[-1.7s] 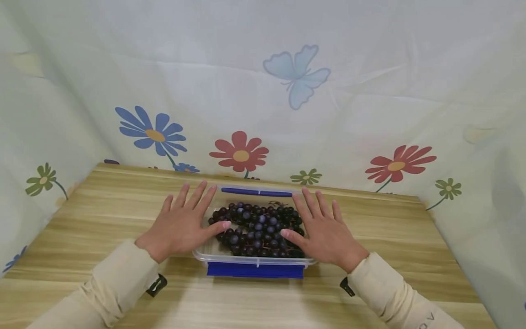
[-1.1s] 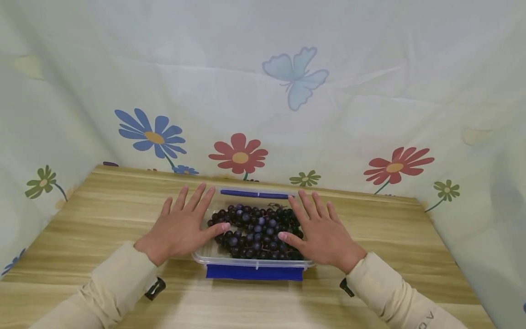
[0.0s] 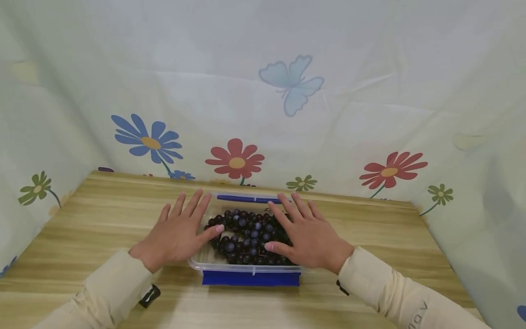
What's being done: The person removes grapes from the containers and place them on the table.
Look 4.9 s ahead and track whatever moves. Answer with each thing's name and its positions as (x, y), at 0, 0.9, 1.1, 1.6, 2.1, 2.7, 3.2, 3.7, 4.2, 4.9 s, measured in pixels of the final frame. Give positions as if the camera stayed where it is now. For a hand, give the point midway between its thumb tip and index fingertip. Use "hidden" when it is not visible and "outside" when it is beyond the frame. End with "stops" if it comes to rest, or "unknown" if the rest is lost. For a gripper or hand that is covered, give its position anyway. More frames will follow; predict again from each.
bunch of dark purple grapes: (240, 220) (240, 220) (240, 220) (240, 220) (240, 220) (240, 220) (224, 223) (224, 224) stops
right hand: (264, 221) (234, 229) (230, 230) (222, 225) (223, 222) (224, 222) (226, 225) stops

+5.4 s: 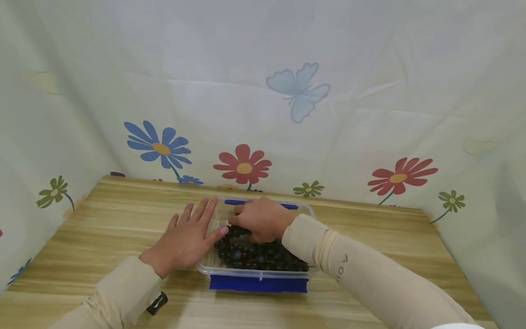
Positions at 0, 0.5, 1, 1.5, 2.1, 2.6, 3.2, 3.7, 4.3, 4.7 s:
bunch of dark purple grapes: (238, 231) (238, 231) (239, 231) (240, 230) (246, 225) (250, 221) (254, 217) (257, 216) (265, 214) (273, 215)
right hand: (235, 230) (236, 230) (237, 230) (238, 229) (243, 223) (245, 217) (252, 215) (255, 213) (263, 211) (269, 211)

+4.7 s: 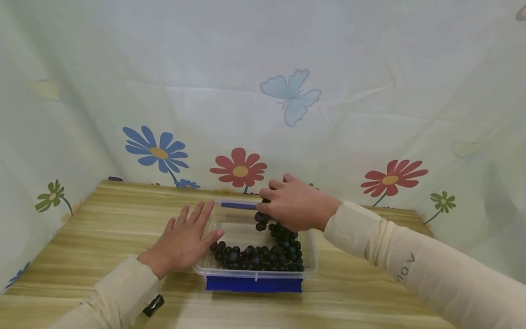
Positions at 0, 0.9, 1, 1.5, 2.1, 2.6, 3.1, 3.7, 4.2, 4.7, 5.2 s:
bunch of dark purple grapes: (268, 216) (285, 212) (286, 212) (297, 213) (311, 215) (321, 214) (329, 213) (346, 210) (354, 215) (354, 222) (352, 230)
right hand: (264, 212) (280, 210) (282, 210) (292, 211) (305, 211) (317, 212) (328, 208) (341, 209) (347, 212) (348, 219) (343, 225)

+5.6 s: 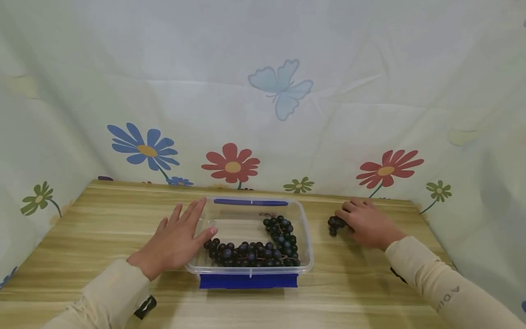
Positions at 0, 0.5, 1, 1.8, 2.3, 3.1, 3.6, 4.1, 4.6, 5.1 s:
bunch of dark purple grapes: (344, 223) (337, 225) (335, 228) (355, 230) stops
right hand: (334, 219) (325, 224) (320, 226) (319, 226) (316, 224) (304, 223) (288, 226) (269, 231) (249, 239) (237, 248)

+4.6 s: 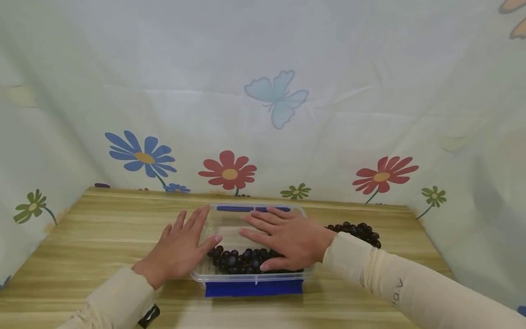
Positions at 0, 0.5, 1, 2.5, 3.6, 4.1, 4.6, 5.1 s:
bunch of dark purple grapes: (247, 260) (247, 260) (247, 260) (239, 267) (249, 260) (256, 254) (265, 247) (275, 241)
right hand: (246, 246) (234, 254) (231, 259) (235, 259) (246, 255) (252, 249) (259, 241) (269, 233)

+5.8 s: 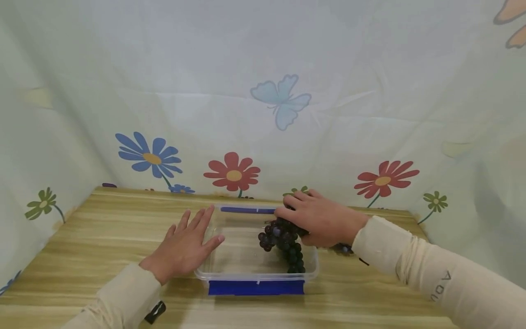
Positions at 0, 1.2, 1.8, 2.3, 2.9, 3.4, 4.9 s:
bunch of dark purple grapes: (288, 232) (328, 227) (347, 225) (347, 235) (343, 248) (345, 254) (347, 263)
right hand: (283, 226) (324, 220) (344, 217) (343, 229) (334, 245) (339, 253) (343, 262)

